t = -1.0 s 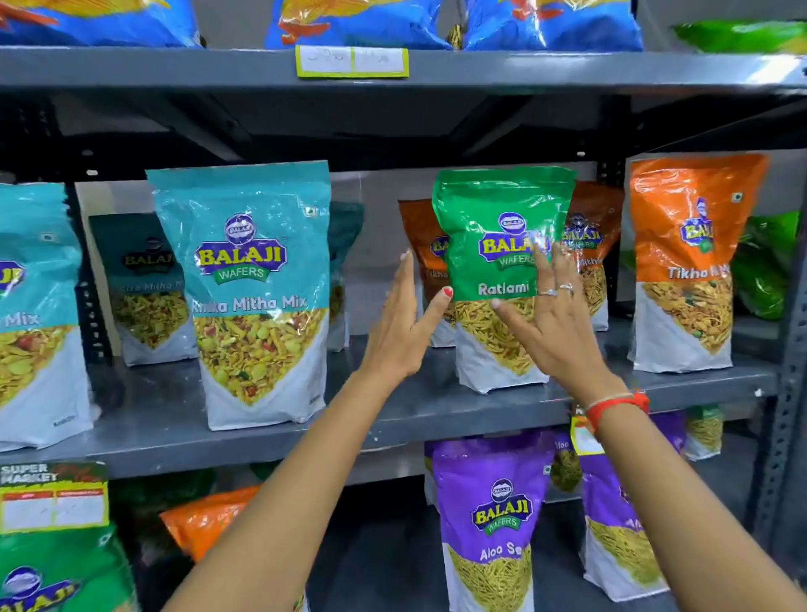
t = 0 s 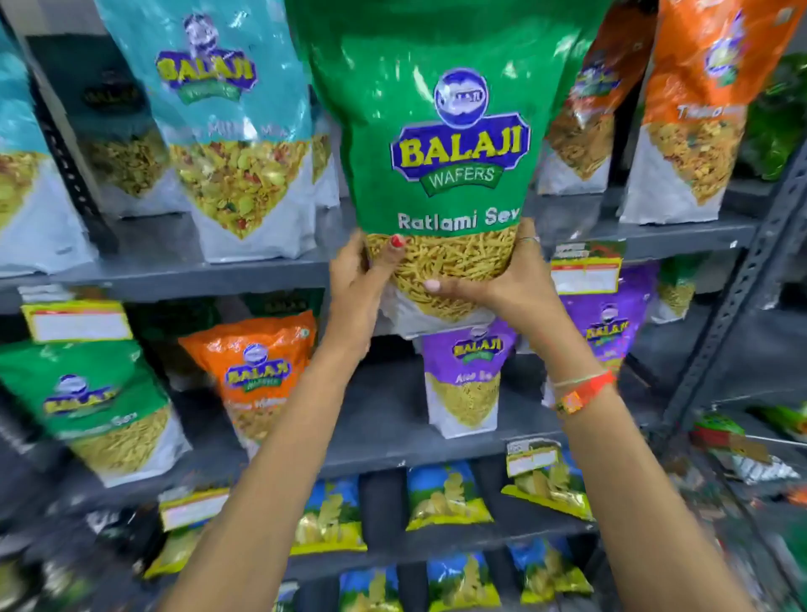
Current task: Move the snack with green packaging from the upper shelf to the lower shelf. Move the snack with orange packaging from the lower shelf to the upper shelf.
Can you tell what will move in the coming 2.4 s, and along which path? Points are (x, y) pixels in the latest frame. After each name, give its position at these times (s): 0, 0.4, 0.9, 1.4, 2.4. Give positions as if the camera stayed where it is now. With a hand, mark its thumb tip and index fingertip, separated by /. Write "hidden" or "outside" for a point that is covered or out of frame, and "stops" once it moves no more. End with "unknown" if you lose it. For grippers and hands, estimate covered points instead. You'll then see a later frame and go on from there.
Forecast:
green Balaji Ratlami Sev pouch: (451, 158) (399, 348) (381, 372) (387, 368) (387, 368)
orange Balaji Tikha Mitha Mix pouch: (258, 382) (258, 382) (258, 382) (258, 382) (246, 353)
left hand: (404, 241)/(400, 219) (364, 384)/(363, 367) (349, 396)/(343, 385) (236, 426)/(216, 413) (252, 426)/(250, 412)
right hand: (423, 283)/(483, 229) (370, 414)/(423, 373) (355, 421)/(400, 390) (283, 434)/(309, 400) (265, 427)/(320, 370)

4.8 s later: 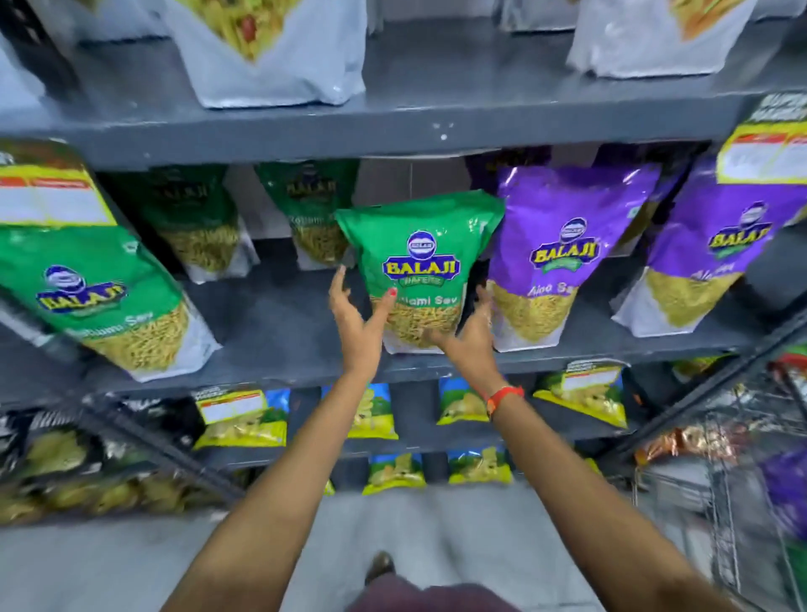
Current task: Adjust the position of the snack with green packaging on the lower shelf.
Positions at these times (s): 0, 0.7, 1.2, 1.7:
green Balaji Ratlami Sev pouch: (422, 275) (325, 281) (302, 287) (302, 285)
left hand: (391, 290)/(349, 270) (304, 315)/(296, 294) (285, 320)/(277, 300) (282, 318)/(275, 303)
right hand: (413, 328)/(474, 292) (329, 343)/(368, 303) (297, 343)/(351, 306) (302, 348)/(350, 304)

